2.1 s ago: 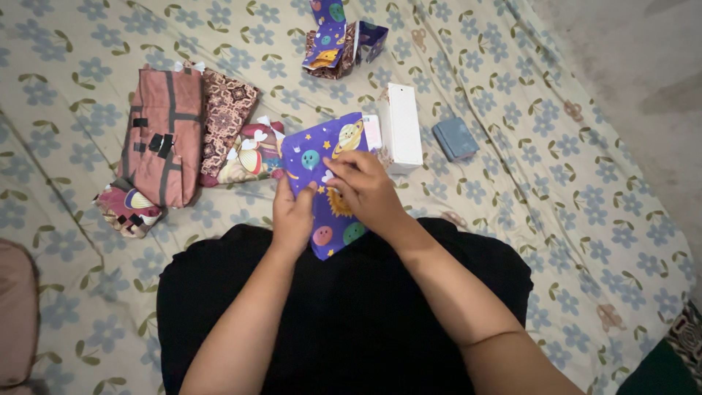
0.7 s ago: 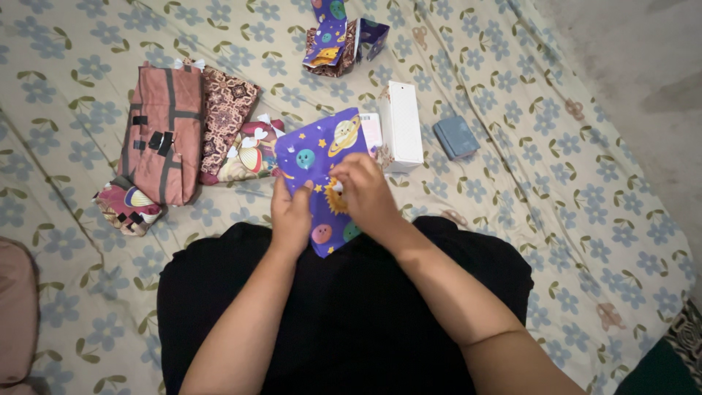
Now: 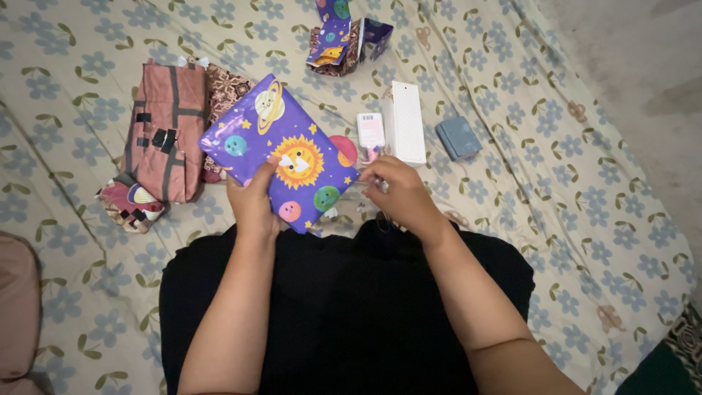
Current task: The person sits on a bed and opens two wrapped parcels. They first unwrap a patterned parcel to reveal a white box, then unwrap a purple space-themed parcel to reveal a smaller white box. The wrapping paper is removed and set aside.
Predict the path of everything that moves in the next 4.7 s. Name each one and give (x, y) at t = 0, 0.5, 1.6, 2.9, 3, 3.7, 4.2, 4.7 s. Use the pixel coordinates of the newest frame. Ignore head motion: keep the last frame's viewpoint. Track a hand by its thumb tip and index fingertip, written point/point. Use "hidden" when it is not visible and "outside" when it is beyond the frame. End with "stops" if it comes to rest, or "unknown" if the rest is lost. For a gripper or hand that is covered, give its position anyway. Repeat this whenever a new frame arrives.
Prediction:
purple space-themed wrapped parcel: (280, 151) (290, 157) (308, 163) (266, 147) (269, 149) (285, 155) (286, 155) (299, 165)
small white bow: (294, 162) (310, 167) hidden (281, 154) (283, 157) (302, 163) (305, 165) (325, 173)
left hand: (274, 158)/(254, 141) (286, 163)/(265, 151) (310, 172)/(293, 162) (256, 153)/(236, 139) (259, 154)/(237, 140) (276, 158)/(258, 147) (277, 158)/(260, 147) (298, 177)/(277, 168)
right hand: (364, 190)/(364, 180) (348, 177)/(345, 170) (328, 184)/(333, 180) (357, 177)/(360, 172) (355, 186)/(360, 183) (360, 192)/(357, 190) (362, 188)/(359, 183) (327, 179)/(331, 174)

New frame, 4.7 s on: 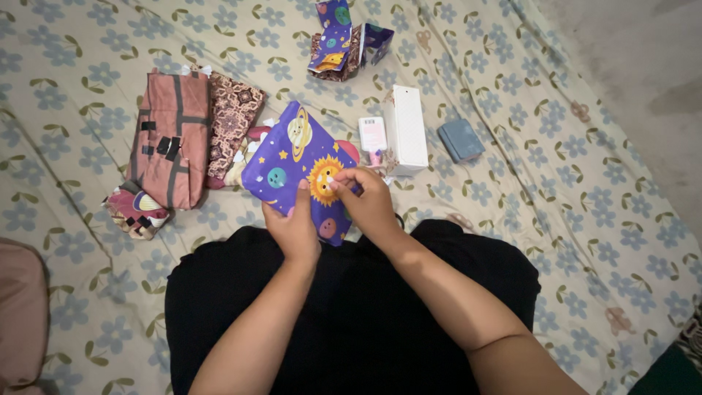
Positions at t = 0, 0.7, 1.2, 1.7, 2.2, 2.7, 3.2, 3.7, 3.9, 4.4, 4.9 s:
purple space-themed wrapped parcel: (304, 172) (303, 173) (303, 171) (277, 160) (307, 166) (347, 214) (340, 223) (361, 249) (381, 252) (410, 247) (389, 237)
left hand: (303, 184)/(282, 175) (306, 189)/(285, 180) (316, 192)/(297, 181) (261, 165)/(253, 155) (331, 194)/(341, 179) (337, 191)/(325, 170) (308, 187)/(311, 189) (331, 221)/(329, 218) (357, 223)/(349, 218) (389, 219)/(376, 214) (367, 212)/(356, 206)
right hand: (331, 185)/(336, 179) (333, 183)/(338, 177) (331, 186)/(332, 185) (370, 184)/(381, 182) (361, 171)/(354, 155) (366, 178)/(360, 166) (337, 195)/(338, 184) (362, 226)/(368, 220) (389, 225)/(402, 216) (421, 213)/(438, 213) (399, 210)/(408, 204)

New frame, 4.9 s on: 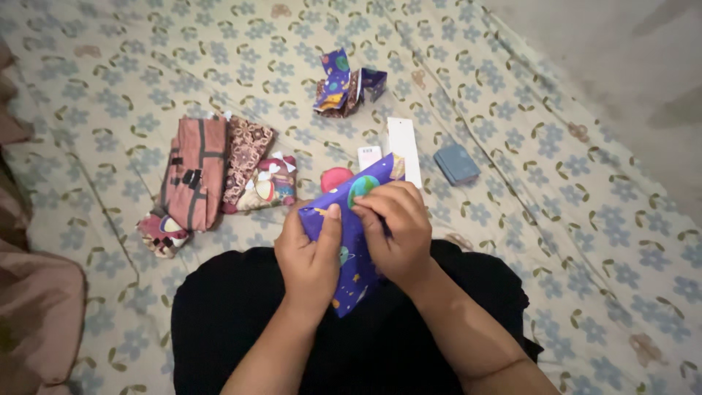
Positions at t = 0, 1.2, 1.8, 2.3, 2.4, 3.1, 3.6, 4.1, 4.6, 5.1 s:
purple space-themed wrapped parcel: (352, 230) (345, 235) (343, 245) (341, 241) (342, 244) (337, 250) (335, 250) (332, 250) stops
left hand: (334, 210)/(327, 207) (332, 219)/(323, 215) (317, 212)/(318, 216) (320, 213)/(317, 213) (320, 213)/(318, 215) (313, 213)/(315, 216) (306, 210)/(309, 213) (300, 207)/(305, 209) (297, 206)/(303, 206) (288, 200)/(296, 198)
right hand: (358, 206)/(362, 199) (346, 213)/(355, 203) (347, 226)/(353, 218) (341, 214)/(343, 205) (341, 215)/(345, 206) (341, 222)/(342, 218) (340, 227)/(339, 222) (338, 230)/(341, 227) (340, 234)/(341, 230) (351, 225)/(357, 222)

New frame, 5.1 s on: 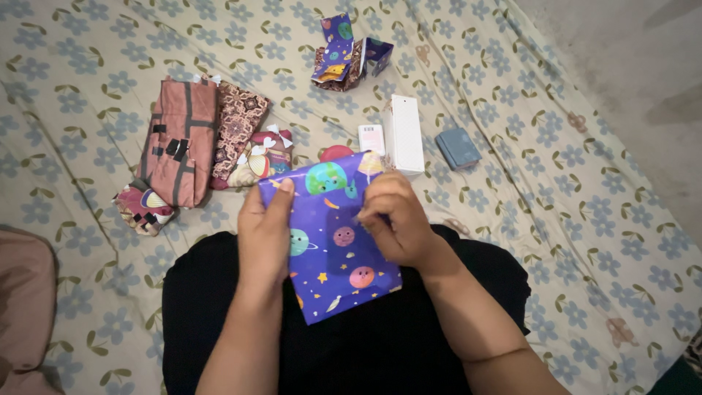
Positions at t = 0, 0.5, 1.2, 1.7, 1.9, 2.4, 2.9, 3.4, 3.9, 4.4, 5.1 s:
purple space-themed wrapped parcel: (331, 235) (317, 220) (305, 213) (304, 211) (305, 211) (313, 210) (337, 217) (338, 222) stops
left hand: (287, 182)/(295, 179) (271, 174)/(279, 165) (257, 168)/(263, 159) (258, 167)/(266, 161) (262, 167)/(269, 162) (274, 172)/(279, 166) (306, 183)/(307, 183) (332, 198)/(310, 197) (333, 197)/(312, 195) (325, 193)/(307, 187) (318, 189)/(303, 184)
right hand: (359, 214)/(366, 211) (396, 167)/(393, 156) (382, 177)/(380, 172) (375, 185)/(374, 177) (371, 187)/(374, 182) (376, 184)/(378, 180) (354, 187)/(357, 172) (354, 192)/(355, 188) (354, 192)/(355, 186) (352, 198)/(353, 194) (356, 204)/(356, 202)

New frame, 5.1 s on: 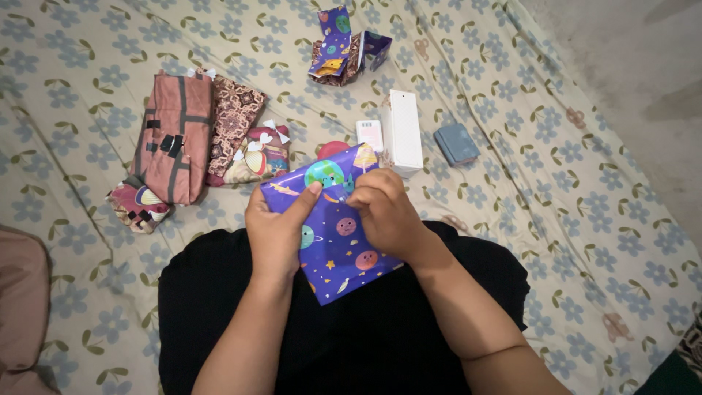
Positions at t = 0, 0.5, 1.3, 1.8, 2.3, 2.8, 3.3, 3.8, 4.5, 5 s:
purple space-themed wrapped parcel: (331, 222) (327, 216) (265, 169) (266, 164) (282, 165) (352, 139) (349, 242) (345, 229) stops
left hand: (315, 186)/(300, 180) (303, 179)/(285, 170) (202, 160)/(198, 150) (209, 165)/(203, 161) (229, 166)/(225, 156) (268, 160)/(264, 157) (328, 181)/(332, 181) (322, 181)/(323, 186) (320, 188)/(318, 185) (330, 193)/(324, 189)
right hand: (354, 201)/(354, 199) (364, 197)/(372, 191) (373, 183)/(367, 174) (368, 190)/(373, 189) (344, 189)/(348, 169) (422, 134)/(418, 124) (361, 192)/(368, 167) (342, 194)/(341, 186) (338, 200)/(342, 193) (343, 203)/(351, 192)

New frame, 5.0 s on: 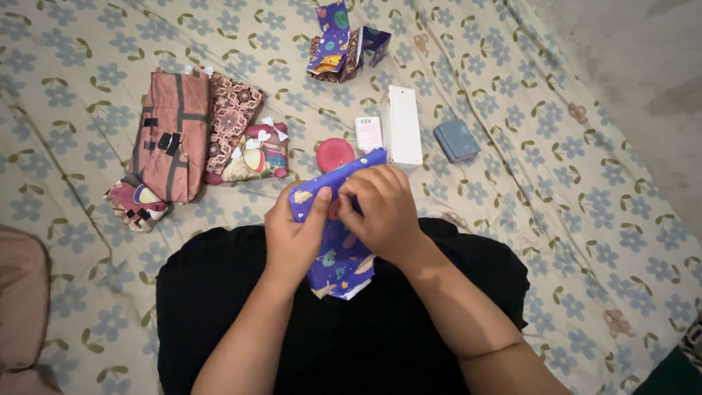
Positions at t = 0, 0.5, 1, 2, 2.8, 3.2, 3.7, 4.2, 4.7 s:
purple space-themed wrapped parcel: (340, 223) (343, 228) (340, 227) (344, 234) (342, 237) (342, 238) (337, 235) (318, 216) (308, 210)
right hand: (339, 201)/(346, 190) (339, 204)/(345, 195) (336, 196)/(341, 188) (342, 198)/(341, 192) (341, 208)/(340, 203) (344, 215)/(344, 210) (355, 217)/(353, 217) (376, 178)/(377, 170) (378, 177)/(382, 170)

